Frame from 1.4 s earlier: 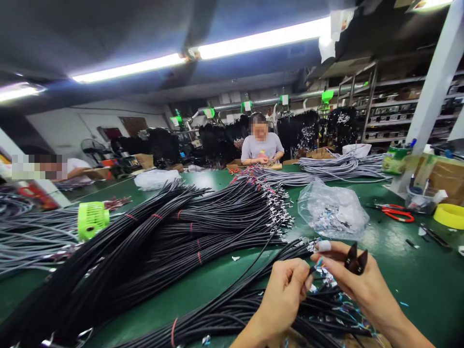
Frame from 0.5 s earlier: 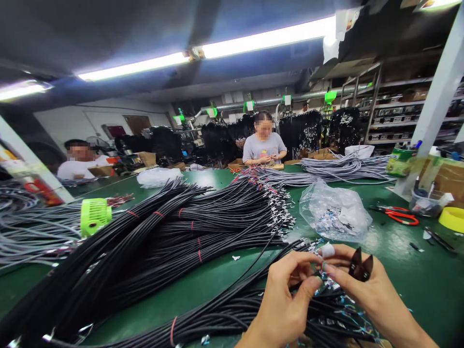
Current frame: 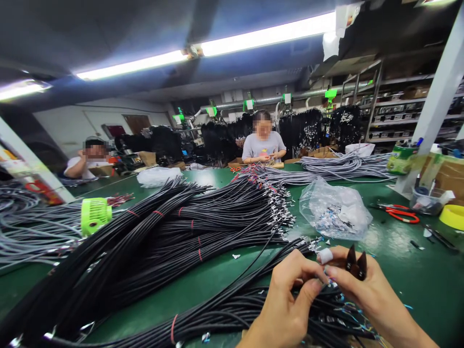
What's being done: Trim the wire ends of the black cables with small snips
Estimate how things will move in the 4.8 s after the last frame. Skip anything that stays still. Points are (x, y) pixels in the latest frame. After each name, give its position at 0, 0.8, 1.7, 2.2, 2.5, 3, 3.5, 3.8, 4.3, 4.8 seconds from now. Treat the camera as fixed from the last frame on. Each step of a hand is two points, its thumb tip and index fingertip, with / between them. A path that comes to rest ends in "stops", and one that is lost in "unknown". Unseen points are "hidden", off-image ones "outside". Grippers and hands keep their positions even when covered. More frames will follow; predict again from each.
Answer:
small black snips: (356, 265) (358, 274) (344, 267) (352, 272) (350, 281) (348, 281) (348, 282) (347, 283) stops
black cable with colored wire ends: (313, 279) (306, 275) (299, 266) (298, 266) (299, 267) (299, 267) (299, 267) (299, 269) stops
left hand: (320, 282)/(328, 286) (314, 275)/(321, 273) (306, 267)/(310, 268) (306, 267)/(311, 266) (306, 269)/(311, 266) (307, 269)/(314, 268) (307, 270)/(314, 267) (307, 269)/(314, 267) (309, 270)/(316, 271) (303, 271)/(309, 277)
right hand: (324, 266)/(319, 261) (324, 270)/(319, 262) (326, 261)/(321, 243) (330, 264)/(321, 251) (325, 273)/(313, 263) (322, 273)/(310, 264) stops

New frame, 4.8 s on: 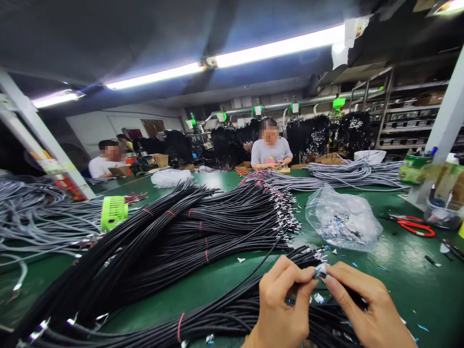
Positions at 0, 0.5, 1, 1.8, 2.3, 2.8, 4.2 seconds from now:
small black snips: (354, 296) (352, 295) (355, 296) (360, 290) (361, 289) (356, 297) (362, 288)
black cable with colored wire ends: (306, 278) (308, 277) (306, 277) (300, 279) (311, 282) (307, 278) (312, 287)
left hand: (308, 278)/(315, 284) (304, 279)/(316, 282) (308, 275)/(315, 285) (307, 266)/(304, 295) (325, 284)/(322, 291) (313, 279)/(317, 286) (323, 290)/(330, 295)
right hand: (325, 280)/(313, 272) (326, 281)/(313, 270) (327, 281)/(314, 273) (332, 273)/(324, 271) (330, 275)/(333, 287) (328, 284)/(327, 285) (329, 281)/(331, 293)

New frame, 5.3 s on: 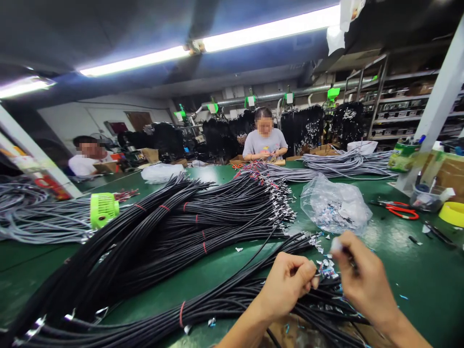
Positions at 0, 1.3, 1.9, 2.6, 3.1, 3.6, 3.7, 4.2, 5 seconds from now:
small black snips: (352, 263) (375, 239) (338, 260) (345, 259) (340, 271) (340, 272) (339, 273) (338, 273) (343, 276)
black cable with colored wire ends: (312, 276) (302, 264) (305, 264) (305, 269) (297, 259) (297, 260) (298, 260) stops
left hand: (320, 261)/(312, 292) (312, 254)/(298, 282) (317, 260)/(311, 278) (312, 254)/(309, 281) (304, 259)/(303, 266) (295, 260)/(300, 269) (293, 260)/(301, 267) (293, 262)/(303, 266) (302, 248)/(297, 279)
right hand: (335, 248)/(343, 260) (347, 236)/(350, 241) (313, 255)/(322, 266) (323, 251)/(322, 249) (319, 264)/(311, 255) (317, 264)/(308, 256) (316, 263)/(307, 256) (315, 262)/(307, 257) (320, 267)/(314, 263)

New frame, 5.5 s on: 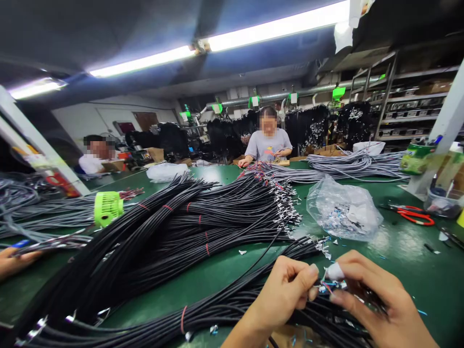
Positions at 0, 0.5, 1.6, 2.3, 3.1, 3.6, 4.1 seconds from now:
small black snips: (370, 297) (365, 285) (380, 261) (370, 265) (358, 284) (361, 276) (360, 265)
black cable with colored wire ends: (313, 285) (317, 278) (316, 276) (313, 272) (313, 269) (280, 230) (269, 334)
left hand: (320, 266)/(306, 302) (328, 281)/(331, 281) (326, 264)/(320, 292) (322, 274)/(319, 283) (305, 267)/(316, 273) (281, 213)/(291, 215) (323, 179)/(323, 178)
right hand: (333, 292)/(333, 288) (334, 276)/(341, 288) (352, 251)/(355, 255) (346, 258)/(343, 247) (332, 274)/(322, 266) (336, 268)/(333, 257) (335, 254)/(328, 250)

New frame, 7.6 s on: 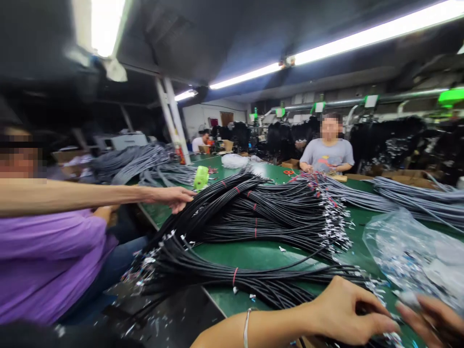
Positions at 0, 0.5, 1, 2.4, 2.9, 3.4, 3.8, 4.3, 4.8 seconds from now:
small black snips: hidden hidden (427, 305) hidden hidden outside outside (422, 337) (425, 347)
black cable with colored wire ends: (377, 324) outside (366, 302) hidden hidden (359, 295) (373, 306) (362, 298) (366, 297)
left hand: (396, 335)/(394, 324) outside (385, 312)/(388, 314) unknown

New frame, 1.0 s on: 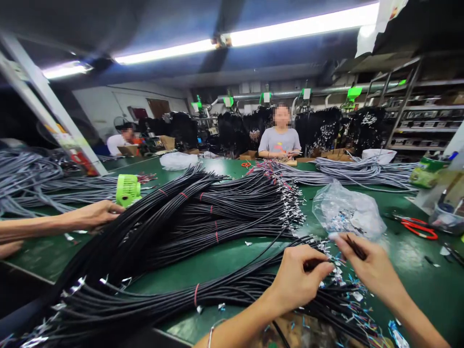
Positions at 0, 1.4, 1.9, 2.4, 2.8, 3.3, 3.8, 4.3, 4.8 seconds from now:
small black snips: (355, 247) hidden hidden (375, 281) (365, 281) (354, 273) (356, 280) (353, 279) (351, 279)

